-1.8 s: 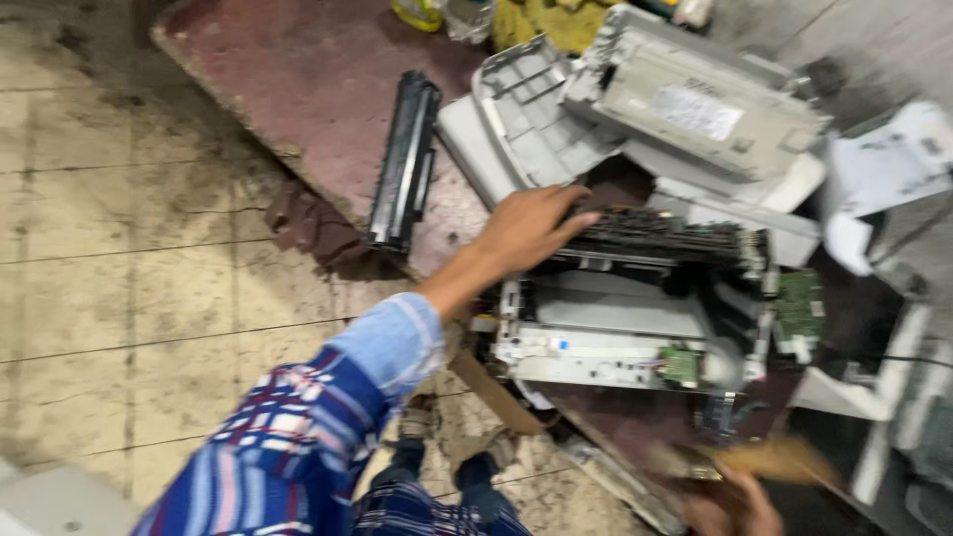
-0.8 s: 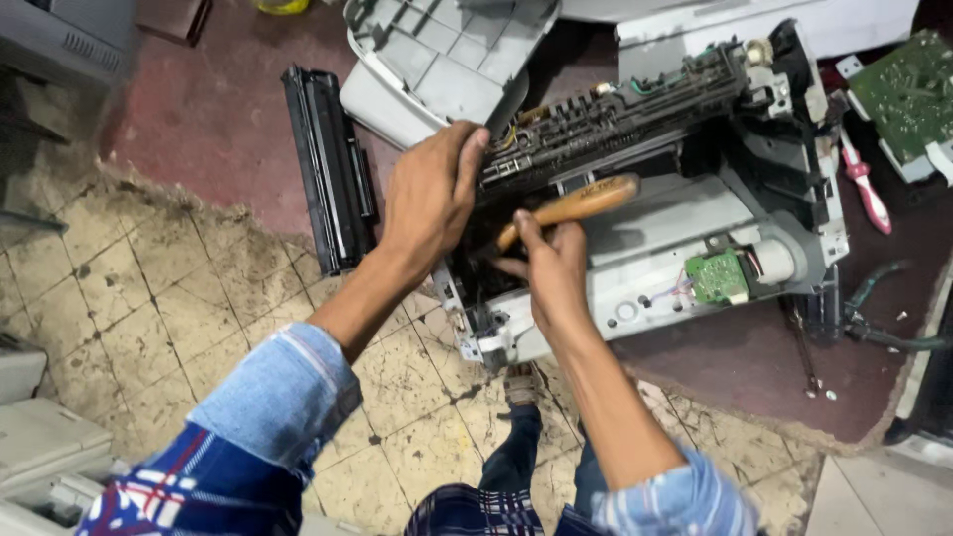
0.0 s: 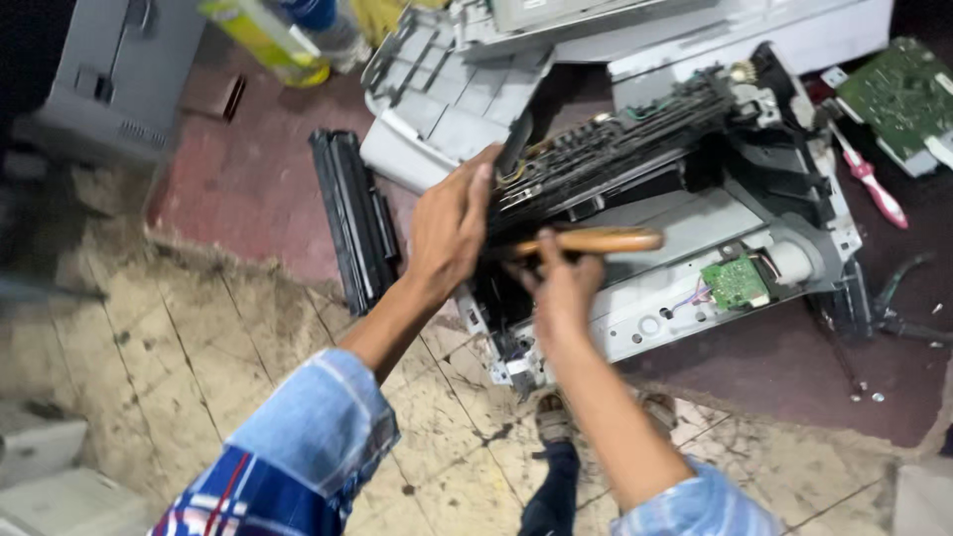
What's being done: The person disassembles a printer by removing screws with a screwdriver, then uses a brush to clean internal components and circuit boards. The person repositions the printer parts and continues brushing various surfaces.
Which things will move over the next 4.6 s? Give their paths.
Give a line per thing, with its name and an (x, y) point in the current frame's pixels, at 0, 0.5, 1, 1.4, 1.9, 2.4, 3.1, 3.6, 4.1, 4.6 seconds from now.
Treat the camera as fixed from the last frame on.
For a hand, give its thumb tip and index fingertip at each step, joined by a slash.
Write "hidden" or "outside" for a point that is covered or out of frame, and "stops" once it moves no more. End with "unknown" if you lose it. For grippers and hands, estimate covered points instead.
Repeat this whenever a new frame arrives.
wooden-handled paintbrush: (573, 241) (562, 219) (542, 240) (566, 299) (625, 245) (559, 260) (597, 213) (611, 222) (675, 217) (668, 188)
open printer chassis: (655, 231) (656, 222) (617, 226) (607, 232) (602, 233) (598, 231) (587, 226) (588, 233) (572, 246) (546, 231)
left hand: (486, 163)/(496, 146) (487, 158)/(501, 138) (477, 157)/(492, 140) (469, 152)/(488, 141) (478, 160)/(489, 153) (479, 155)/(490, 153) (479, 151)/(493, 153) (489, 149)/(502, 149) (490, 140)/(491, 157) (487, 128)/(490, 133)
right hand: (545, 234)/(554, 231) (530, 225)/(529, 225) (504, 262)/(503, 238) (543, 310)/(545, 278) (586, 232)/(602, 214) (537, 248)/(533, 237) (578, 252)/(556, 240) (612, 240)/(581, 235) (687, 225)/(651, 209) (664, 195)/(723, 179)

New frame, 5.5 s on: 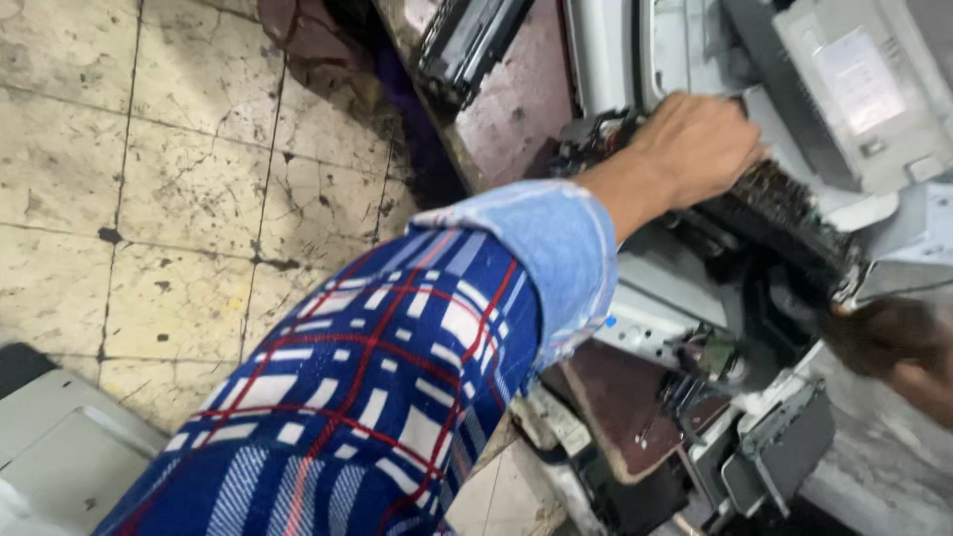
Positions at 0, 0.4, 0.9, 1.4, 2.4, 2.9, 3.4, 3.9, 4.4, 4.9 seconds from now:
wooden-handled paintbrush: (852, 320) (802, 303) (939, 257) (875, 238) (860, 280) (895, 223) (918, 237) (901, 224) (923, 221) (930, 262)
open printer chassis: (692, 261) (707, 267) (725, 287) (713, 286) (706, 294) (713, 279) (711, 270) stops
left hand: (770, 154)/(727, 157) (774, 153)/(725, 164) (731, 222)/(712, 170) (680, 230)/(708, 159) (674, 236)/(705, 170) (672, 236)/(701, 165) stops
right hand: (845, 355)/(822, 332) (807, 331)/(813, 312) (848, 259)/(877, 241) (831, 256)/(825, 219) (832, 284)/(825, 249) (831, 241)/(840, 233) (843, 238)/(847, 221) (850, 215)/(858, 200) (857, 209)/(886, 190) (860, 233)/(895, 214)

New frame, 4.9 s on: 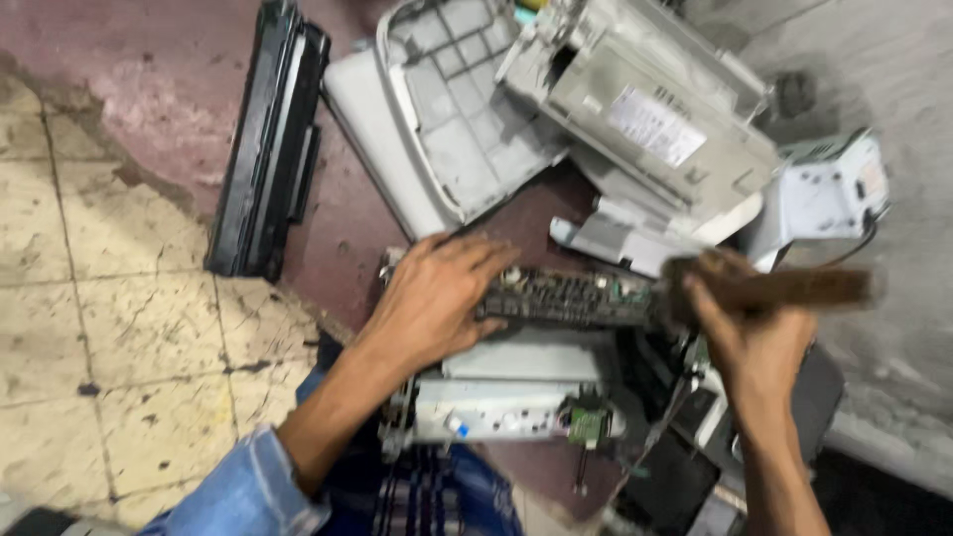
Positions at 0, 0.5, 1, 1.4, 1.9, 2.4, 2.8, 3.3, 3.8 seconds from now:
wooden-handled paintbrush: (767, 290) (784, 339) (714, 454) (566, 354) (613, 357) (633, 409) (660, 406) (699, 375) (781, 447)
open printer chassis: (539, 360) (536, 351) (544, 344) (557, 347) (558, 335) (560, 337) (569, 337) (575, 330) (584, 323)
left hand: (498, 325)/(505, 242) (497, 319)/(501, 235) (505, 315)/(508, 233) (506, 319)/(511, 242) (506, 313)/(509, 237) (511, 323)/(511, 246) (528, 323)/(528, 247) (535, 321)/(536, 246) (535, 318)/(535, 245)
right hand: (693, 270)/(725, 237) (719, 323)/(746, 283) (678, 411)/(701, 380) (639, 374)/(626, 347) (680, 388)/(675, 354) (673, 391)/(656, 337) (686, 391)/(689, 354) (687, 362)/(711, 339) (729, 409)/(762, 391)

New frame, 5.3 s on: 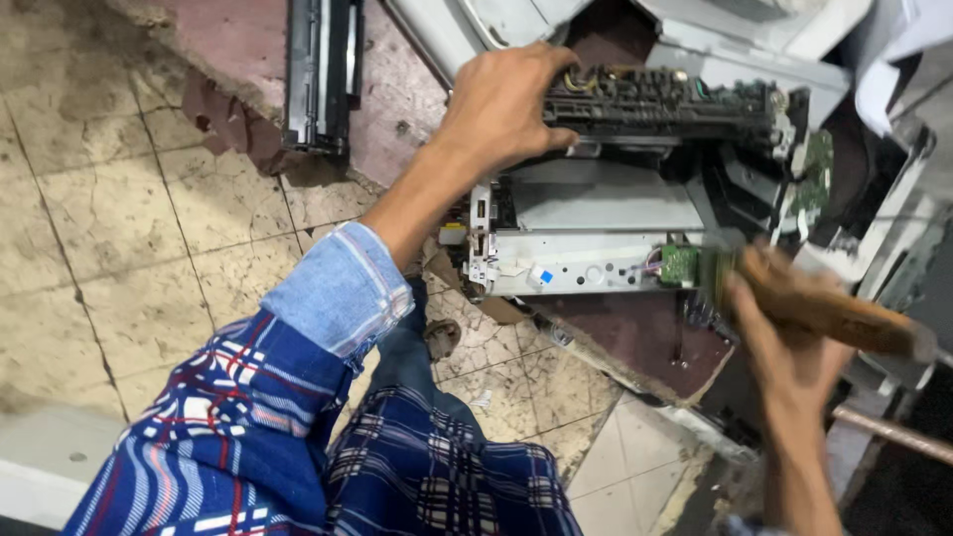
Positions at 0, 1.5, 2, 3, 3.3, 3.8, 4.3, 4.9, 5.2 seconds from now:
wooden-handled paintbrush: (812, 305) (742, 302) (571, 208) (576, 192) (564, 217) (595, 192) (660, 177) (647, 225) (550, 274)
right hand: (722, 301)/(751, 293) (666, 296)/(680, 267) (559, 214)/(546, 191) (558, 209)/(551, 186) (554, 196)/(553, 171) (563, 196)/(565, 174) (658, 205)/(657, 179) (571, 238)/(585, 207) (518, 280)/(536, 250)

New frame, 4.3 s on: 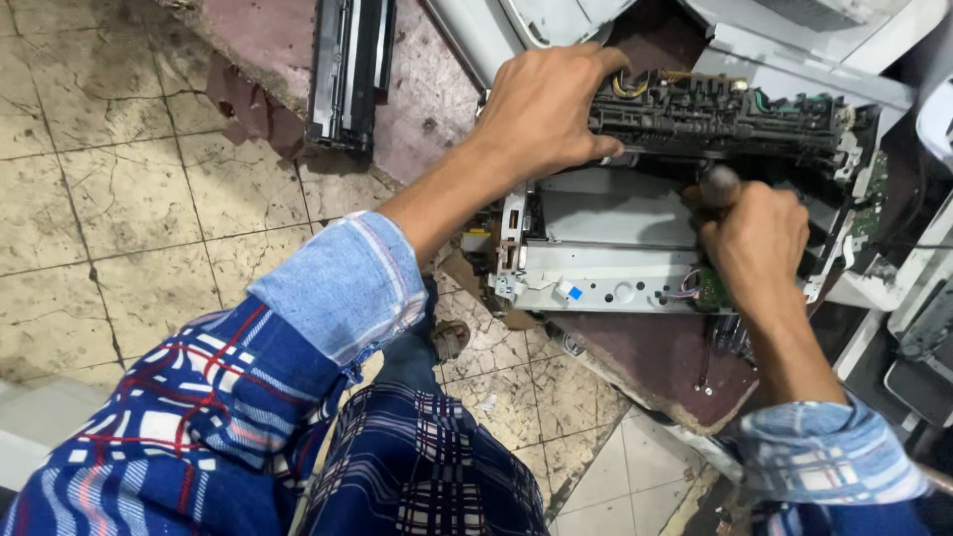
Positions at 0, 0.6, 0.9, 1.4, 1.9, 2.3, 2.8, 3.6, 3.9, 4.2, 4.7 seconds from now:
wooden-handled paintbrush: (718, 191) (711, 239) (596, 288) (617, 273) (600, 273) (577, 374) (560, 325) (647, 198) (620, 177) (621, 176) (627, 215)
open printer chassis: (670, 197) (682, 200) (683, 196) (688, 188) (669, 188) (661, 208) (674, 196) (721, 197) (722, 189) (716, 182) (710, 185)
left hand: (616, 152)/(616, 65) (619, 148)/(622, 58) (621, 141)/(626, 60) (619, 134)/(602, 59) (615, 133)/(605, 62) (603, 154)/(604, 77) (608, 130)/(598, 63) (653, 144)/(644, 57) (647, 135)/(637, 55) (640, 130)/(628, 55) (640, 133)/(625, 59)
right hand: (715, 220)/(713, 193) (624, 250)/(640, 217) (562, 293)/(581, 262) (559, 270)/(579, 247) (580, 283)/(610, 252) (574, 350)/(578, 328) (565, 305)/(579, 307) (622, 173)/(629, 166) (580, 164)/(582, 158) (580, 187)/(569, 179) (598, 221)/(588, 200)

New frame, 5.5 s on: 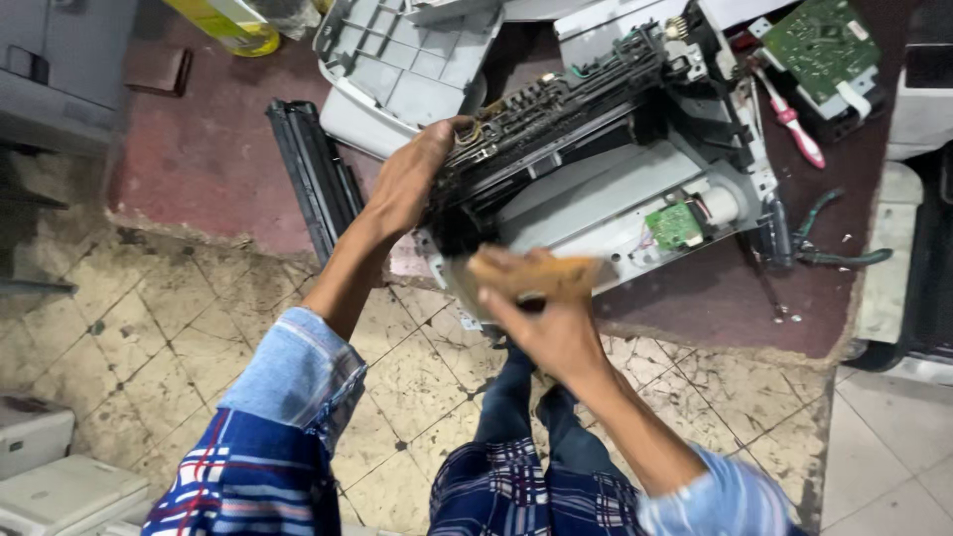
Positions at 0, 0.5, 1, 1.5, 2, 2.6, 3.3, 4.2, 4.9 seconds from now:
wooden-handled paintbrush: (529, 277) (571, 248) (531, 254) (686, 74) outside outside outside (912, 241) (712, 295)
open printer chassis: (593, 176) (597, 197) (582, 176) (549, 204) (544, 211) (546, 216) (547, 219) (554, 199) (570, 173)
left hand: (443, 128)/(464, 121) (408, 121)/(467, 125) (470, 171)/(474, 121) (486, 214)/(453, 142) (490, 213)/(456, 156) (490, 216)/(456, 159) (494, 209)/(462, 156) (483, 193)/(454, 141) (475, 169)/(447, 120)
right hand: (468, 284)/(465, 248) (511, 229)/(540, 200) (501, 203)/(553, 169) (578, 121)/(592, 92) (630, 35)/(624, 8) (696, 18)/outside (711, 40)/outside (809, 227)/(827, 190) (683, 267)/(681, 264)

